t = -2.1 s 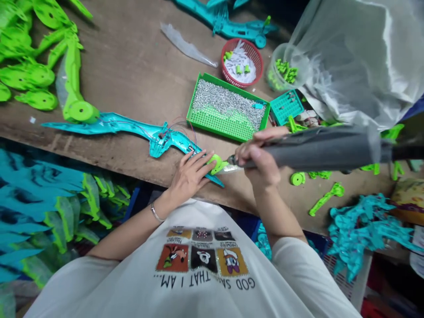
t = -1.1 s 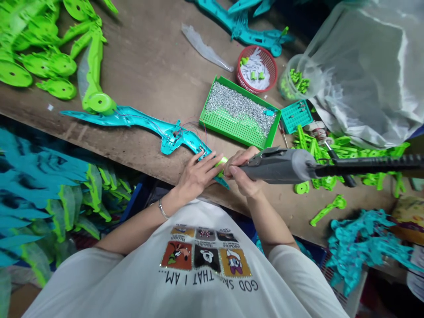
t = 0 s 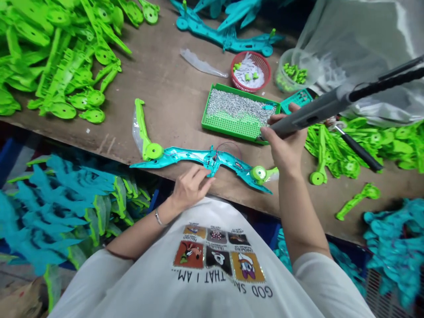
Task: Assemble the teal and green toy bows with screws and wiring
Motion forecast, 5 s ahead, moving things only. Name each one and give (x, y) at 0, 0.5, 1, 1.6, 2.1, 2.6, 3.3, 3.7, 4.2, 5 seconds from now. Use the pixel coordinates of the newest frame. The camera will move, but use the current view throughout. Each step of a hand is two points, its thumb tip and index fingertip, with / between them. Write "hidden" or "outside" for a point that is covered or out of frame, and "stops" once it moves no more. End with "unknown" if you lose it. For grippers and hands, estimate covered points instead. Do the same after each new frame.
gray electric screwdriver: (311, 113) (323, 114) stops
left hand: (209, 175)/(209, 172) (222, 146)/(224, 137) (232, 147)/(231, 135) (218, 156)/(219, 158) (219, 159)/(219, 163) (216, 170)/(218, 168) (215, 169)/(219, 146) (216, 158)/(227, 141) (225, 161)/(227, 138) (225, 160)/(223, 163)
right hand: (262, 128)/(282, 113) (232, 171)/(229, 167) (252, 165)/(249, 162) (243, 167)/(236, 159) (227, 174)/(224, 169) (224, 169)/(229, 160) (222, 169)/(231, 152) (232, 156)/(227, 157) (227, 158)/(222, 158) (237, 158)/(231, 160)

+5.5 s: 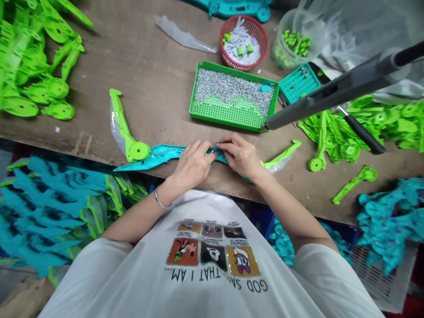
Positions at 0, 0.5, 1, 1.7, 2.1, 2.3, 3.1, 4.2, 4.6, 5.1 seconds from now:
left hand: (212, 157)/(215, 156) (206, 175)/(215, 155) (205, 175)/(216, 156) (205, 176)/(215, 156) (206, 176)/(216, 155) (206, 175)/(215, 156) (208, 173)/(216, 155) stops
right hand: (224, 148)/(215, 148) (220, 149)/(215, 150) (220, 150)/(216, 152) (220, 151)/(212, 150) (218, 149)/(215, 150) (218, 150)/(215, 151) (216, 150)/(215, 142) (236, 158)/(234, 162) (247, 157)/(244, 154) (238, 158)/(239, 154)

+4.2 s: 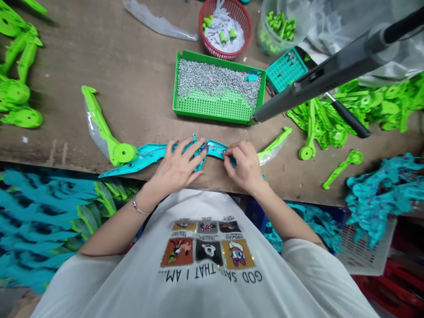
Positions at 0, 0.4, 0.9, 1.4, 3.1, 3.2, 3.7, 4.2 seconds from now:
teal toy bow with green limbs: (198, 152) (199, 151) (199, 151) (198, 149) (200, 144) stops
teal bow cover shell: outside outside outside outside outside outside outside (85, 60)
left hand: (201, 170)/(208, 152) (201, 170)/(208, 152) (201, 170)/(208, 152) (202, 168)/(208, 150) (201, 162)/(205, 146) stops
right hand: (227, 154)/(225, 158) (238, 152)/(235, 149) (229, 154)/(230, 150) (229, 155)/(227, 154) outside outside outside (137, 53)/outside

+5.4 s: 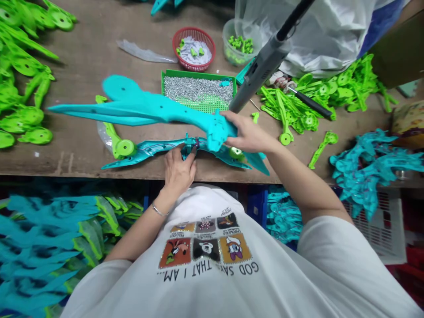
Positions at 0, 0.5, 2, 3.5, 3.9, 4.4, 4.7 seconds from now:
teal toy bow with green limbs: (189, 145) (186, 149) (187, 154) (191, 153) (185, 151) (185, 146) (183, 148)
teal bow cover shell: (217, 130) (196, 132) (186, 148) (190, 147) (185, 147) stops
left hand: (194, 161)/(196, 148) (194, 161)/(196, 151) (140, 163)/(136, 152) (231, 138)/(215, 144) (227, 136)/(210, 144) (226, 143)/(214, 149) (219, 152)/(213, 156)
right hand: (226, 140)/(213, 117) (207, 141)/(194, 121) (199, 155)/(189, 131) (185, 154)/(189, 154) (259, 141)/(263, 143) (236, 150)/(235, 152) (232, 151)/(231, 153)

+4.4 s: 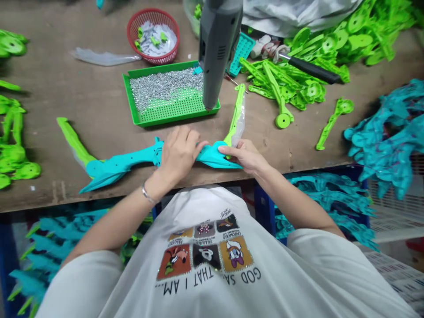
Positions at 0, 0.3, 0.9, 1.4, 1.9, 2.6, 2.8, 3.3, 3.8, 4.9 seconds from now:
gray electric screwdriver: (217, 49) (217, 49) (217, 49) (217, 49) (217, 49) (222, 56) (230, 19) (218, 44) (216, 34) (274, 144)
left hand: (207, 144)/(197, 152) (199, 157)/(198, 159) (199, 155)/(197, 157) (202, 158)/(198, 159) (206, 155)/(202, 156) (204, 145)/(199, 150) (202, 145)/(199, 151) (200, 143)/(199, 151) (204, 145)/(199, 151) (205, 145)/(196, 149)
right hand: (218, 150)/(222, 150) (214, 153)/(218, 152) (227, 157)/(231, 128) (218, 172)/(218, 136) (224, 175)/(223, 179) (199, 96)/(211, 65) (193, 67)/(196, 39) (178, 50)/(184, 54) (176, 40)/(180, 39) (218, 168)/(223, 158)

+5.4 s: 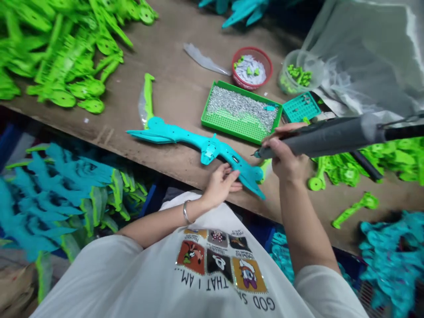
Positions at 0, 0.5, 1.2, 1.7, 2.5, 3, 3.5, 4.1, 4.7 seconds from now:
gray electric screwdriver: (321, 139) (316, 130) stops
teal toy bow with green limbs: (210, 153) (209, 155) (245, 174) (242, 174) (240, 171) (237, 169) (231, 168) (231, 168) (242, 166)
teal bow cover shell: (210, 148) (209, 150) (245, 170) (242, 170) (240, 168) (237, 166) (231, 164) (231, 164) (241, 163)
left hand: (244, 172)/(235, 168) (147, 116)/(133, 114) (187, 151)/(185, 155) (190, 158)/(187, 161) (198, 167)/(194, 155) (190, 183)/(193, 154) (194, 172)/(192, 132) (196, 175)/(204, 141) (184, 167)/(181, 131)
right hand: (272, 142)/(280, 132) (286, 150)/(326, 133) (210, 159)/(210, 162) (208, 168)/(211, 170) (207, 169)/(212, 172) (209, 172)/(215, 174) (207, 170)/(213, 174) (204, 170)/(213, 177) (209, 164)/(214, 171)

